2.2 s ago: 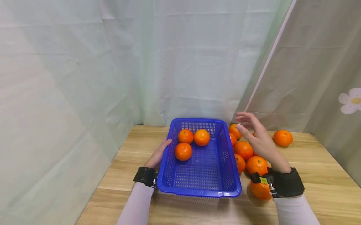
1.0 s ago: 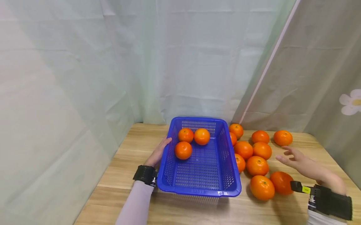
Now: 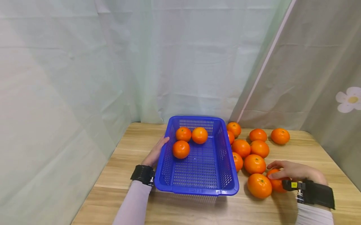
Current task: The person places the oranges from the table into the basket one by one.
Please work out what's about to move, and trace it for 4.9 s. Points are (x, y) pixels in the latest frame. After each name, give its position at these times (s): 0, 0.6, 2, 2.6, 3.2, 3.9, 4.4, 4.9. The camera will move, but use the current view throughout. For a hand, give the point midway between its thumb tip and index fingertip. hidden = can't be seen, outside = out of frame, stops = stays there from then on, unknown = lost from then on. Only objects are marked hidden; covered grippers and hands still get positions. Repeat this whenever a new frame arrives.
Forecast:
orange: (279, 181) (280, 176) (271, 154) (260, 150) (250, 149) (244, 147) (235, 145) (224, 145)
right hand: (263, 173) (267, 172) (257, 151) (247, 148) (236, 148) (230, 146) (221, 145) (211, 147)

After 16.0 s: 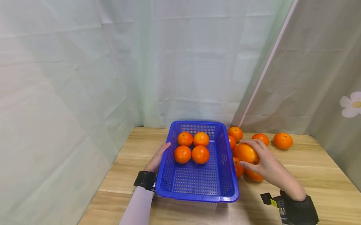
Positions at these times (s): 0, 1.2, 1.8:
orange: (246, 154) (227, 147) (209, 152)
right hand: (235, 153) (215, 146) (196, 152)

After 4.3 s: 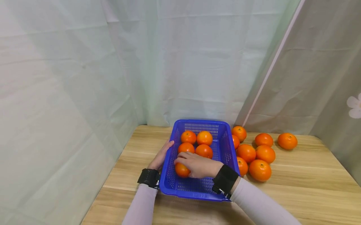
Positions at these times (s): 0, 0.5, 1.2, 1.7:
right hand: (174, 170) (177, 168) (183, 160) (194, 154)

